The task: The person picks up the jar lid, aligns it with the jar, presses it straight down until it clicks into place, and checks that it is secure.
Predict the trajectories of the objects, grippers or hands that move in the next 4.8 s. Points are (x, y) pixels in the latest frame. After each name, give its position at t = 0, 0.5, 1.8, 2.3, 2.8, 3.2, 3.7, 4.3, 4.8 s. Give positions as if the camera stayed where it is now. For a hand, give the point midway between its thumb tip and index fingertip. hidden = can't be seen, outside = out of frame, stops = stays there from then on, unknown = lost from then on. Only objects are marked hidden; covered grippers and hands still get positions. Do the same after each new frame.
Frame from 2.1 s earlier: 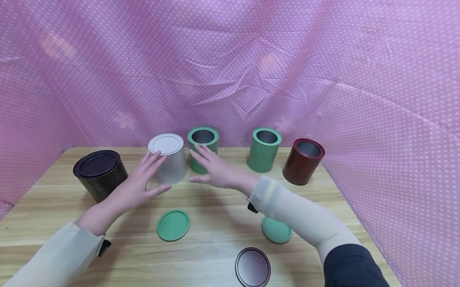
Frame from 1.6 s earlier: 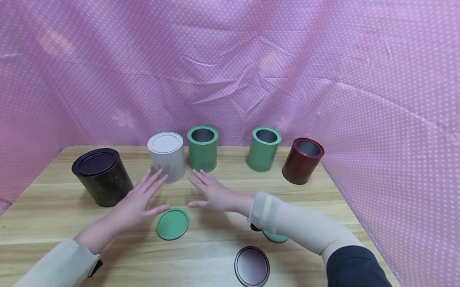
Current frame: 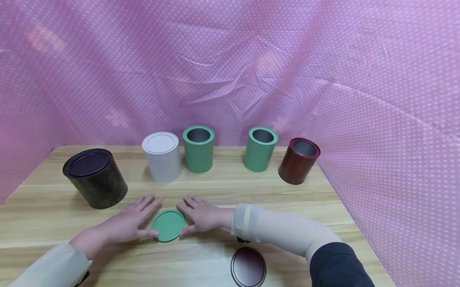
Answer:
green round jar lid: (168, 225) (168, 225) (170, 230) (169, 225) (173, 227) (174, 225) (176, 215) (180, 201) (187, 184)
left hand: (159, 215) (160, 218) (163, 230) (161, 225) (165, 228) (166, 224) (168, 215) (171, 201) (178, 186)

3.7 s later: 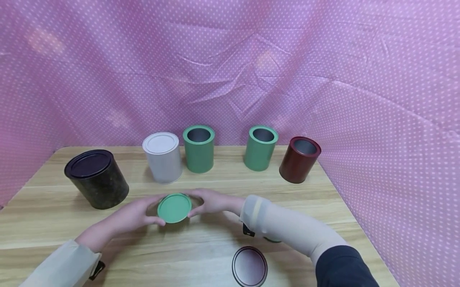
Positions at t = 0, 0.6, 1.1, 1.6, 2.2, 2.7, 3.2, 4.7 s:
green round jar lid: (175, 208) (178, 194) (185, 178) (189, 159) (194, 150) (195, 135) (196, 127) (200, 127)
left hand: (166, 207) (169, 194) (175, 179) (179, 160) (182, 150) (186, 134) (188, 127) unknown
right hand: (181, 203) (185, 189) (192, 173) (197, 155) (202, 147) (203, 133) (204, 125) (205, 126)

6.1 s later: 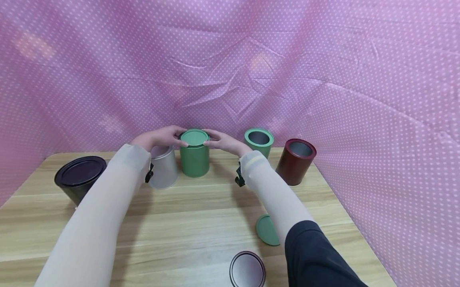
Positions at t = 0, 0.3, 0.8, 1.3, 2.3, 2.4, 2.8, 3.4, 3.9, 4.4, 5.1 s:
left hand: (186, 139) (187, 139) (186, 139) (184, 137) (186, 136) (185, 137) (186, 135) (189, 126) (203, 130) (226, 149) (252, 188)
right hand: (200, 136) (199, 136) (199, 136) (198, 135) (199, 135) (199, 136) (199, 134) (204, 130) (217, 140) (241, 158) (262, 191)

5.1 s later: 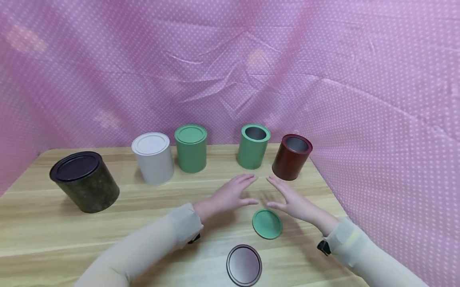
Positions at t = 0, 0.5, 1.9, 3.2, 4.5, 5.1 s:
green round jar lid: (267, 224) (267, 224) (268, 224) (263, 215) (257, 180) (253, 156)
left hand: (254, 188) (257, 206) unknown
right hand: (264, 190) (271, 210) (272, 223) (268, 214) (262, 180) (261, 158)

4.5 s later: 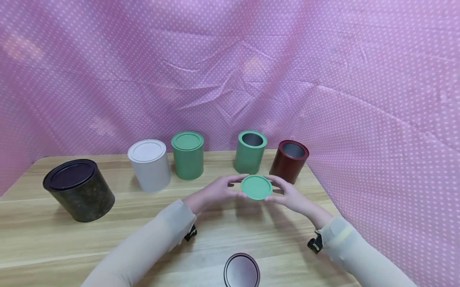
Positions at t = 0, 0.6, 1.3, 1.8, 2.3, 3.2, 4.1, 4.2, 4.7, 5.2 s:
green round jar lid: (257, 187) (252, 163) (253, 140) (254, 130) (254, 126) (253, 134) (252, 138) stops
left hand: (246, 184) (241, 162) (241, 139) (243, 130) (243, 127) (243, 133) (243, 136) stops
right hand: (261, 187) (259, 164) (257, 141) (258, 131) (258, 128) (256, 135) (255, 138) stops

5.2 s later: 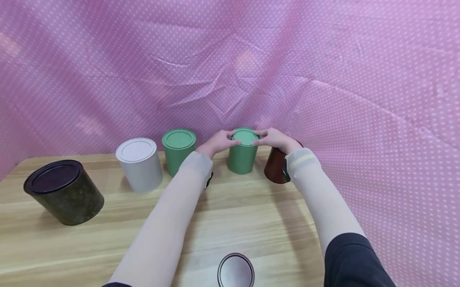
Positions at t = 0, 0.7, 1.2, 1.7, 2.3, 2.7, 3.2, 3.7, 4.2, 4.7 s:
left hand: (236, 136) (235, 136) (237, 129) (235, 134) (227, 160) (222, 182) (221, 218) (224, 241) (222, 258) (223, 265)
right hand: (248, 137) (248, 137) (251, 130) (252, 133) (251, 147) (249, 169) (243, 206) (240, 236) (240, 258) (241, 266)

